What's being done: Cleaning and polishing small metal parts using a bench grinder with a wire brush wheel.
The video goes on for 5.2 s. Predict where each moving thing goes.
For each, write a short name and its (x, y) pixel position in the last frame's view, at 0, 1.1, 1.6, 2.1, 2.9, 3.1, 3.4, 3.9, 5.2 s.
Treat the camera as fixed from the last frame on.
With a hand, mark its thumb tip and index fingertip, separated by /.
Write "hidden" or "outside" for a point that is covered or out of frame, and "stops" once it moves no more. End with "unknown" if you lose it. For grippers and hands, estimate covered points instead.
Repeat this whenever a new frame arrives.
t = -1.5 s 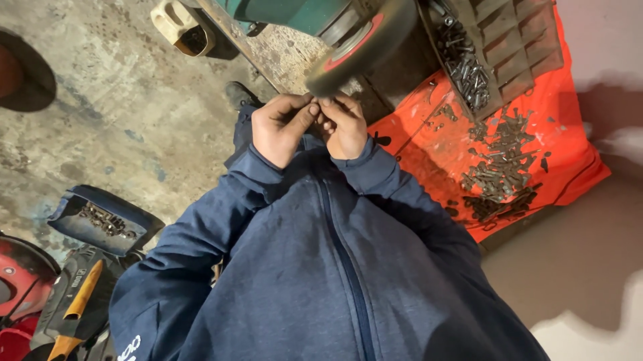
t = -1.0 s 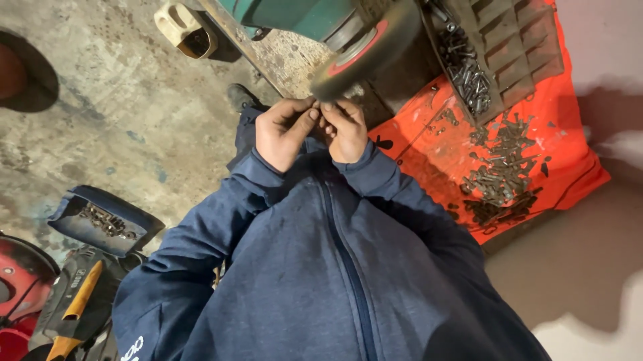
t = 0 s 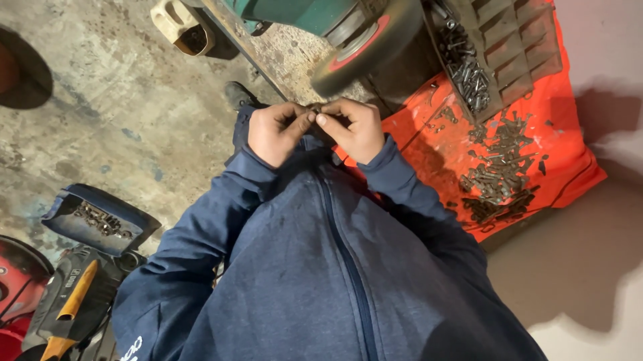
small dark metal fastener: (315, 110) (317, 101) (317, 100) (318, 103) (321, 102) (322, 99) (317, 106) (314, 105) (322, 103)
left hand: (312, 116)/(307, 118) (311, 111)/(313, 105) (314, 107)/(313, 106) (313, 109)/(311, 106) (315, 106)/(315, 104) (315, 103)/(317, 102) (312, 112)/(311, 113) (312, 114)/(312, 108) (315, 103)/(318, 108)
right hand: (320, 116)/(322, 111) (325, 104)/(320, 114) (328, 100)/(322, 100) (328, 102)/(325, 110) (330, 101)/(328, 107) (331, 98)/(327, 103) (322, 110)/(319, 111) (323, 108)/(319, 115) (331, 103)/(327, 104)

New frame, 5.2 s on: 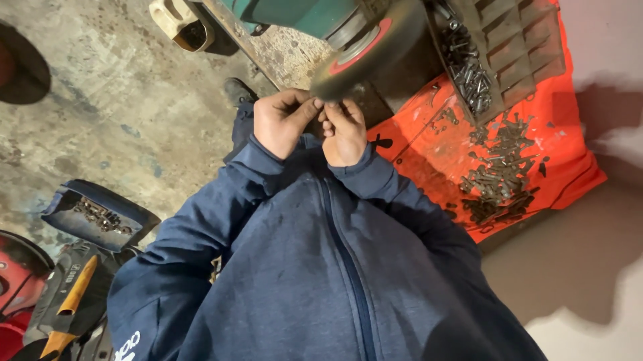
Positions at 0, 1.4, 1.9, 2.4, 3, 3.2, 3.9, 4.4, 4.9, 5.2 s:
left hand: (316, 101)/(319, 106) (314, 114)/(313, 103) (315, 106)/(313, 100) (313, 107)/(311, 100) (309, 107)/(309, 106) (307, 107)/(305, 104) (315, 109)/(313, 103) (317, 110)/(315, 103) (308, 113)/(306, 106) (309, 114)/(306, 106)
right hand: (331, 101)/(327, 103) (328, 100)/(321, 104) (332, 97)/(326, 103) (327, 102)/(323, 107) (319, 109)/(327, 104) (317, 105)/(321, 103) (329, 103)/(327, 110) (331, 106)/(325, 115) (321, 104)/(317, 112) (324, 107)/(321, 108)

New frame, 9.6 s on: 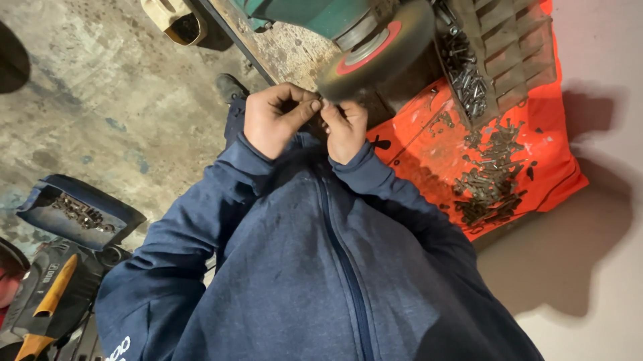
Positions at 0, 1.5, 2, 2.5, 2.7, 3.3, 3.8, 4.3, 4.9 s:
small dark metal fastener: (321, 100) (323, 100) (324, 99) (322, 100) (324, 101) (324, 101) (326, 104) (334, 116) hidden
left hand: (314, 104)/(313, 104) (315, 104)/(313, 100) (317, 101)/(315, 102) (316, 107)/(313, 105) (318, 106)/(315, 102) (319, 102)/(314, 103) (320, 110)/(316, 106) (329, 126)/(329, 110) (340, 145)/(332, 150)
right hand: (325, 102)/(321, 113) (324, 104)/(329, 114) (329, 100)/(321, 109) (328, 102)/(322, 110) (329, 101)/(326, 109) (328, 101)/(325, 109) (331, 103)/(317, 108) (341, 116)/(335, 119) (537, 108)/(529, 110)

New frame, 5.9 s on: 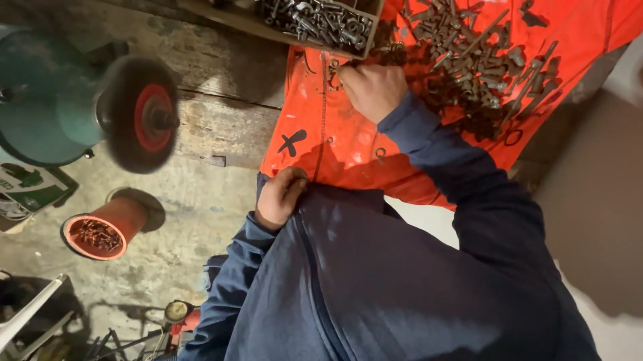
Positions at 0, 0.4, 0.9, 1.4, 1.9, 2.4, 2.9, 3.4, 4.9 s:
small metal ring washer: hidden hidden (336, 62) (283, 153) (219, 189) (207, 179) (197, 175) (205, 168) (198, 182)
left hand: (303, 182)/(304, 179) (308, 184)/(308, 180) (310, 185)/(308, 179) (272, 177)/(272, 168) (219, 194)/(221, 192) (205, 191)/(204, 180) (193, 186)/(198, 181) (193, 175)/(200, 175) (187, 199)/(189, 191)
right hand: (343, 76)/(344, 73) (338, 74)/(328, 63) (351, 73)/(347, 63) (287, 153)/(287, 150) (220, 188)/(220, 181) (214, 173)/(215, 178) (206, 168)/(205, 171) (215, 161)/(213, 165) (212, 174)/(215, 176)

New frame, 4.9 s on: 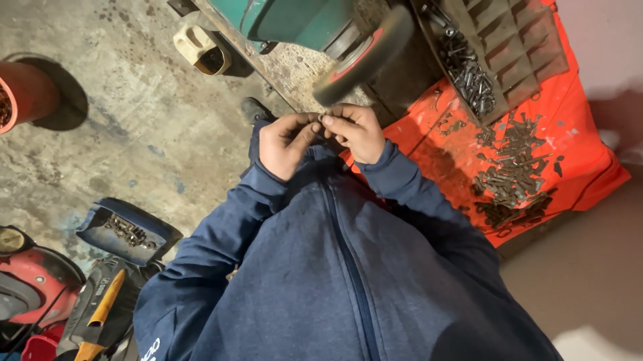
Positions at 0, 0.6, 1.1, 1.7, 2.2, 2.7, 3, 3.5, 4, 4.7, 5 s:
left hand: (316, 126)/(317, 120) (314, 113)/(316, 113) (311, 126)/(313, 120) (314, 127)/(321, 123) (315, 125)/(312, 128) (316, 120)/(316, 119) (316, 115)/(317, 116) (317, 126)/(320, 123) (313, 124)/(311, 122) (316, 114)/(317, 114) (315, 112)/(316, 114)
right hand: (329, 119)/(324, 122) (329, 112)/(325, 110) (325, 120)/(321, 123) (327, 125)/(324, 119) (326, 122)/(325, 118) (330, 116)/(326, 118) (332, 112)/(328, 111) (331, 121)/(326, 118) (327, 122)/(328, 115) (331, 111)/(327, 109) (331, 112)/(329, 110)

